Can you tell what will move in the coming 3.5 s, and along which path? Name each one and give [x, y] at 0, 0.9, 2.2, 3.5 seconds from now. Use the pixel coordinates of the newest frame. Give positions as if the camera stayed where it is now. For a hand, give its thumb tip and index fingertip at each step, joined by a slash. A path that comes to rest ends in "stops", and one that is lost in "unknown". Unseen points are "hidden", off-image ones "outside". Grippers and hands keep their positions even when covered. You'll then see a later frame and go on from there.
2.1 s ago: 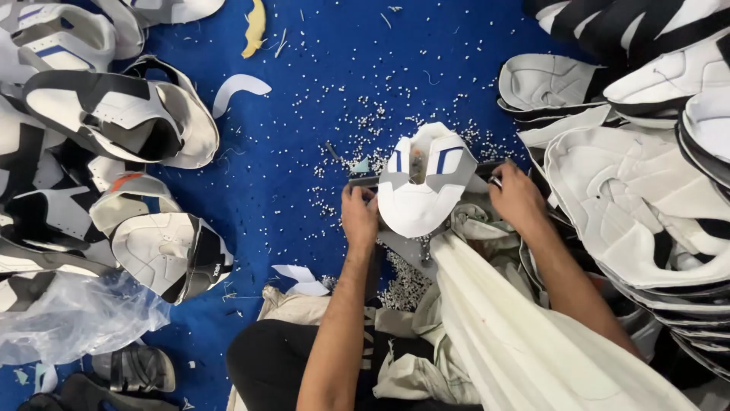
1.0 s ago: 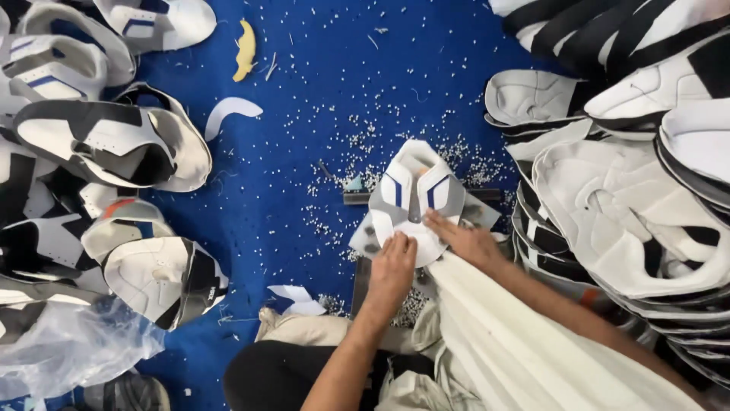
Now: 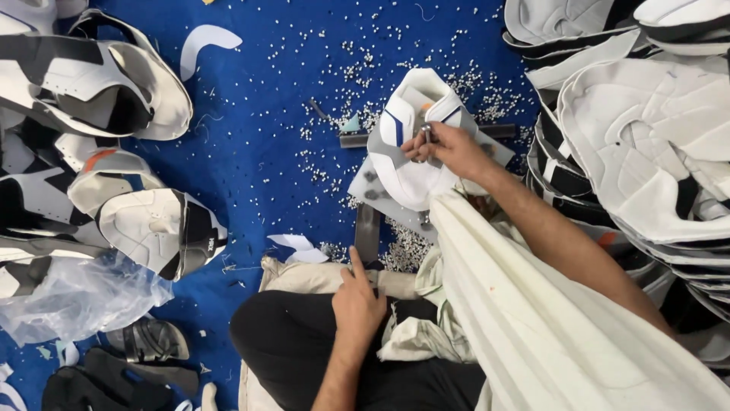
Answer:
metal hole punch: [428, 137] [424, 168] [430, 190] [430, 187]
flat steel striking bar with wrapped handle: [366, 253] [367, 249] [379, 235] [377, 242]
left hand: [384, 291]/[348, 248] [389, 271]/[349, 242] [374, 236]/[362, 224] [395, 259]/[356, 235]
right hand: [422, 145]/[421, 147] [414, 173]/[406, 175] [422, 194]/[419, 195] [424, 192]/[421, 193]

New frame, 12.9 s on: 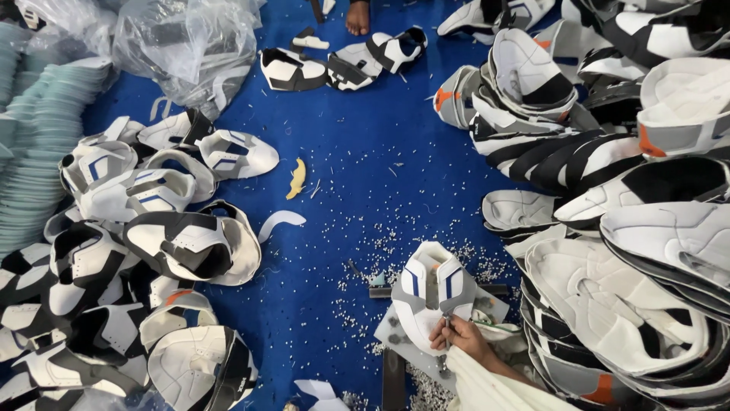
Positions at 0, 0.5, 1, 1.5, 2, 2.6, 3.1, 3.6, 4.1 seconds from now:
metal hole punch: [447, 328] [444, 346] [456, 287] [432, 295] [429, 300] [441, 282] [426, 302] [432, 288] [430, 276]
flat steel striking bar with wrapped handle: hidden outside [382, 405] [383, 405] [392, 381] [384, 368] outside outside [368, 394]
right hand: [441, 327]/[437, 332] [438, 346]/[433, 347] [449, 289]/[446, 286] [427, 303]/[426, 303] [426, 306]/[417, 295] [437, 286]/[430, 285] [429, 303]/[418, 300] [429, 291]/[425, 292] [427, 277]/[421, 277]

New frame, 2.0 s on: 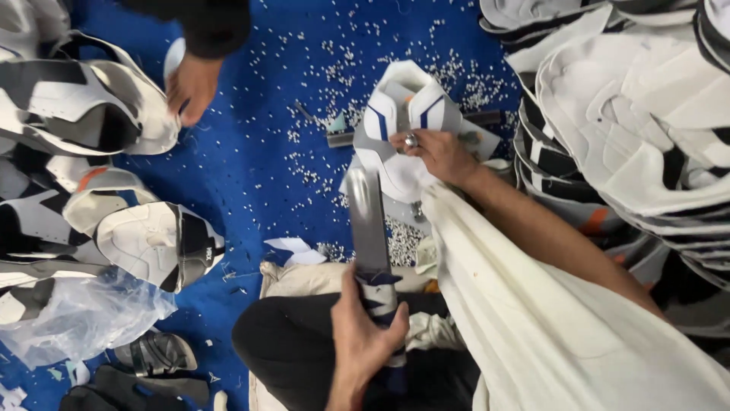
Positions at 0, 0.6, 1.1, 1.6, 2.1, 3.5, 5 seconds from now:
metal hole punch: [411, 142] [426, 115] [407, 145] [414, 125] [411, 108] [424, 91] [388, 144]
flat steel striking bar with wrapped handle: [372, 251] [363, 230] [341, 359] [329, 353] [344, 276] [351, 233] [366, 230]
left hand: [404, 308]/[361, 264] [392, 262]/[368, 254] [396, 279]/[370, 273] [397, 278]/[371, 274] [399, 256]/[364, 243] [391, 275]/[365, 269] [386, 269]/[366, 262]
right hand: [407, 149]/[396, 138] [421, 121]/[411, 121] [411, 145]/[397, 143] [411, 128]/[405, 131] [406, 110]/[399, 112] [418, 85]/[412, 93] [383, 154]/[375, 154]

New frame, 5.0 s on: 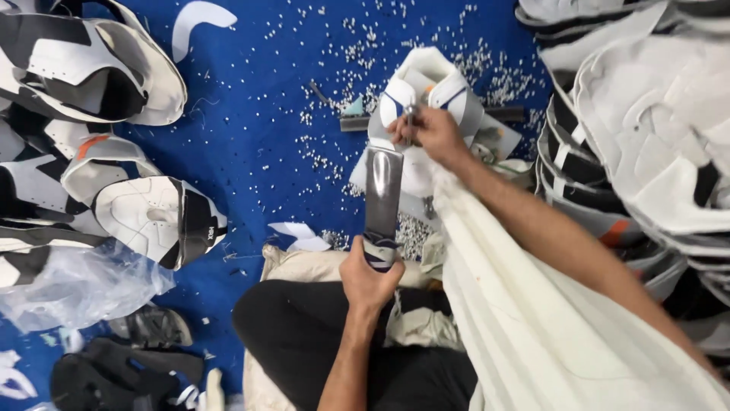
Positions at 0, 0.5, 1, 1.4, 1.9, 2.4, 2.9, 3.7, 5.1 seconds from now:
white and grey shoe upper with blue stripes: [424, 118] [424, 118] [424, 118] [424, 118] [424, 118] [424, 118] [424, 118] [318, 64] hidden
metal hole punch: [409, 122] [400, 127] [407, 108] [409, 100] [413, 75] [414, 63] [438, 78] [506, 95] [495, 122]
flat steel striking bar with wrapped handle: [382, 211] [325, 344] [330, 347] [340, 227] [350, 203] [355, 193] [370, 216] [383, 251] [383, 251]
white plastic cutting board: [423, 160] [423, 160] [423, 160] [423, 160] [423, 160] [423, 160] [423, 160] [423, 160] [448, 150]
left hand: [399, 252]/[379, 244] [374, 266]/[358, 257] [385, 255]/[367, 252] [390, 251]/[364, 243] [392, 240]/[368, 236] [389, 239]/[362, 232] [390, 260]/[368, 252] [328, 110]/[298, 98] [385, 158]/[370, 135]
right hand: [403, 132]/[395, 132] [397, 130]/[389, 128] [400, 114]/[398, 117] [402, 98]/[397, 98] [406, 74]/[399, 76] [404, 65]/[397, 72] [440, 74]/[429, 73] [484, 103]/[475, 96] [484, 127]/[495, 112]

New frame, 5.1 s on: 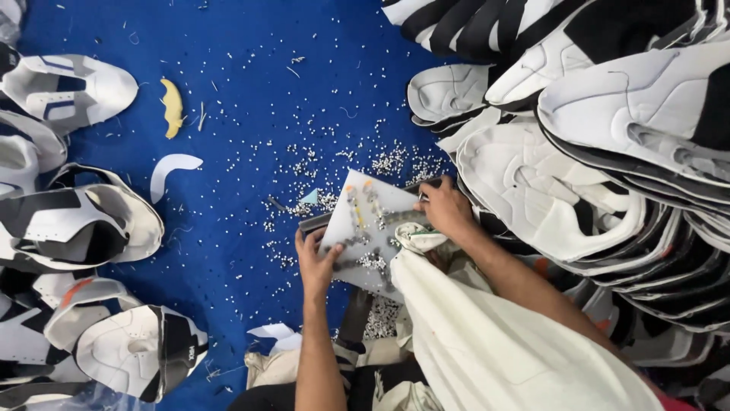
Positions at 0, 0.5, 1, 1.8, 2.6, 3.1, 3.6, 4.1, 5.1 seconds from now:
metal hole punch: [423, 198] [426, 202] hidden hidden hidden hidden hidden [409, 220] [370, 218]
flat steel striking bar with wrapped handle: [352, 325] [352, 325] [352, 325] [352, 325] [352, 325] [352, 325] [352, 325] [350, 331] [344, 342]
black and white shoe upper: [460, 91] [460, 91] [466, 81] [346, 187] [335, 284] [345, 167] [368, 216] stops
left hand: [342, 244]/[325, 228] [347, 242]/[329, 228] [347, 301]/[331, 281] [352, 321]/[316, 296] [300, 293]/[297, 275] [334, 207]/[337, 181] [364, 275]/[378, 252] [373, 299]/[378, 262] [360, 389]/[331, 364]
right hand: [415, 203]/[422, 190] [425, 206]/[431, 201] [436, 109]/[451, 100] [336, 232]/[320, 209] [352, 286]/[348, 259] [379, 182]/[362, 156] [408, 253]/[390, 229] [408, 227]/[395, 220] [371, 224]/[366, 228]

